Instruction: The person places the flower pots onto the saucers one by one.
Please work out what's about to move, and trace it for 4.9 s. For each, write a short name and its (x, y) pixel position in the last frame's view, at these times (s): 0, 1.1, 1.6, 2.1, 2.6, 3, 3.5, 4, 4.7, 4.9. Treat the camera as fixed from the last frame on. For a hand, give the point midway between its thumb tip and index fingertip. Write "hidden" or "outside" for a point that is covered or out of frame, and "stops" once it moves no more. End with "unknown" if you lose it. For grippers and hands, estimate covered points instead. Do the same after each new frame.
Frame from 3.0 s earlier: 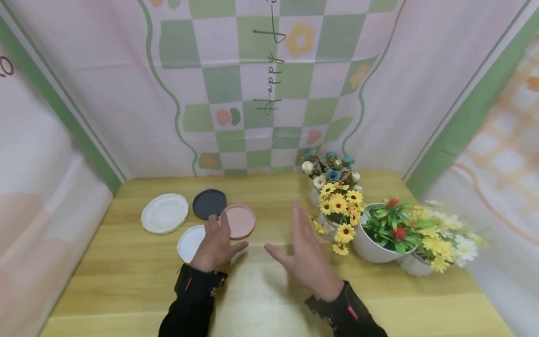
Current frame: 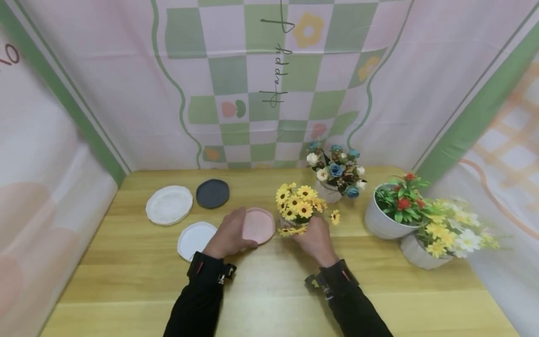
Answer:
pink saucer: (257, 226) (256, 237) hidden hidden hidden hidden hidden hidden hidden hidden
left hand: (264, 227) (268, 235) (264, 232) (257, 234) (258, 230) (260, 222) (266, 207) (268, 196) (273, 186) (268, 190)
right hand: (304, 225) (272, 224) (267, 226) (264, 223) (279, 226) (278, 222) (283, 207) (286, 197) (284, 187) (279, 182)

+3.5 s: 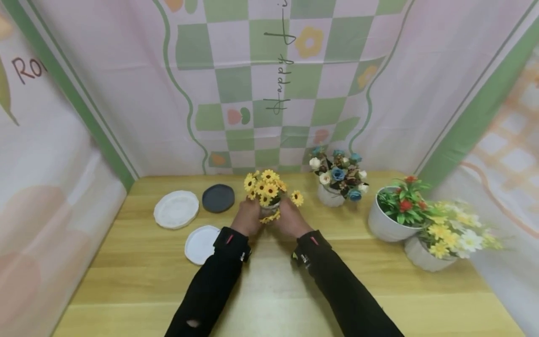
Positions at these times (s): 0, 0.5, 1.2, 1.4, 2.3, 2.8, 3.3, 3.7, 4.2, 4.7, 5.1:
pot of blue and cream roses: (336, 178) (336, 178) (336, 178) (336, 178) (336, 178) (336, 176) (336, 177) (336, 178) (334, 183) (332, 190) (332, 199)
left hand: (270, 211) (272, 200) (277, 190) (272, 193) (220, 246) (215, 246) (215, 246) unknown
right hand: (287, 210) (290, 200) (288, 191) (283, 186) (341, 207) (340, 184) (342, 175) (343, 180) (341, 187) (338, 194) (334, 202)

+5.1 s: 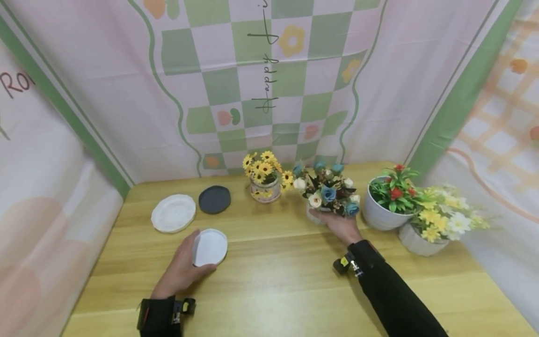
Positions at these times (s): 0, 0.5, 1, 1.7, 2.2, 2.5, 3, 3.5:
small white saucer: (210, 248) (210, 248) (213, 248) (235, 246) (252, 242) (258, 240) (263, 240) (265, 240)
pot of blue and cream roses: (325, 193) (325, 203) (323, 213) (320, 217) stops
left hand: (217, 248) (218, 249) (221, 249) (244, 247) (260, 242) (266, 241) (270, 239) (271, 239)
right hand: (328, 196) (328, 208) (324, 218) (319, 222) stops

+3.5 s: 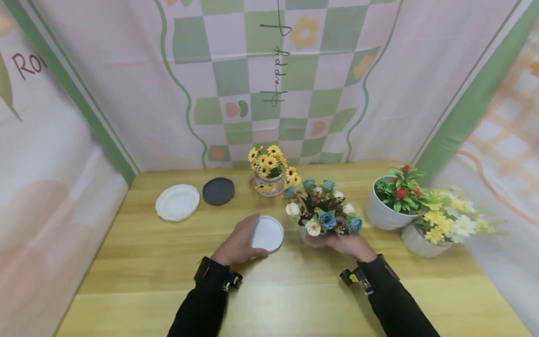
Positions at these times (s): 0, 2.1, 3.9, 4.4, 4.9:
small white saucer: (267, 234) (263, 247) hidden hidden hidden
pot of blue and cream roses: (322, 213) (270, 211) (266, 217) (279, 218) (301, 216)
left hand: (274, 233) (274, 229) (267, 249) unknown
right hand: (319, 219) (275, 222) (270, 235) (284, 236) (308, 231)

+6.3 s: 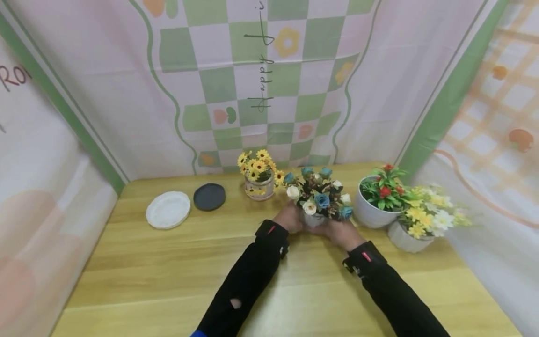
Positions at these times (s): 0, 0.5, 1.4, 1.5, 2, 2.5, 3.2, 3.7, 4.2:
pot of blue and cream roses: (318, 197) (316, 188) (314, 185) stops
dark grey saucer: (209, 197) (209, 197) (209, 197) (209, 197) (212, 195) (217, 200) (228, 212) (232, 217) (236, 223)
left hand: (315, 227) (313, 215) (267, 205) (247, 198) (222, 191) (226, 197) (237, 208) (242, 215) (247, 221)
right hand: (321, 214) (322, 207) (322, 203) (322, 203) (324, 204) (324, 202) (331, 208) (362, 230) (413, 256)

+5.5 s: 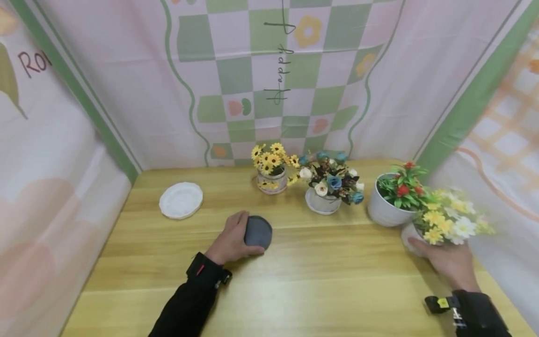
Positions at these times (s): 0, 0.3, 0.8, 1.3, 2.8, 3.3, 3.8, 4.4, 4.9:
pot of yellow and white daisies: (442, 226) (441, 231) (431, 241) (418, 248) hidden (327, 235) (309, 228) (294, 219) (270, 213)
right hand: (436, 223) (435, 229) (426, 239) (412, 250) unknown

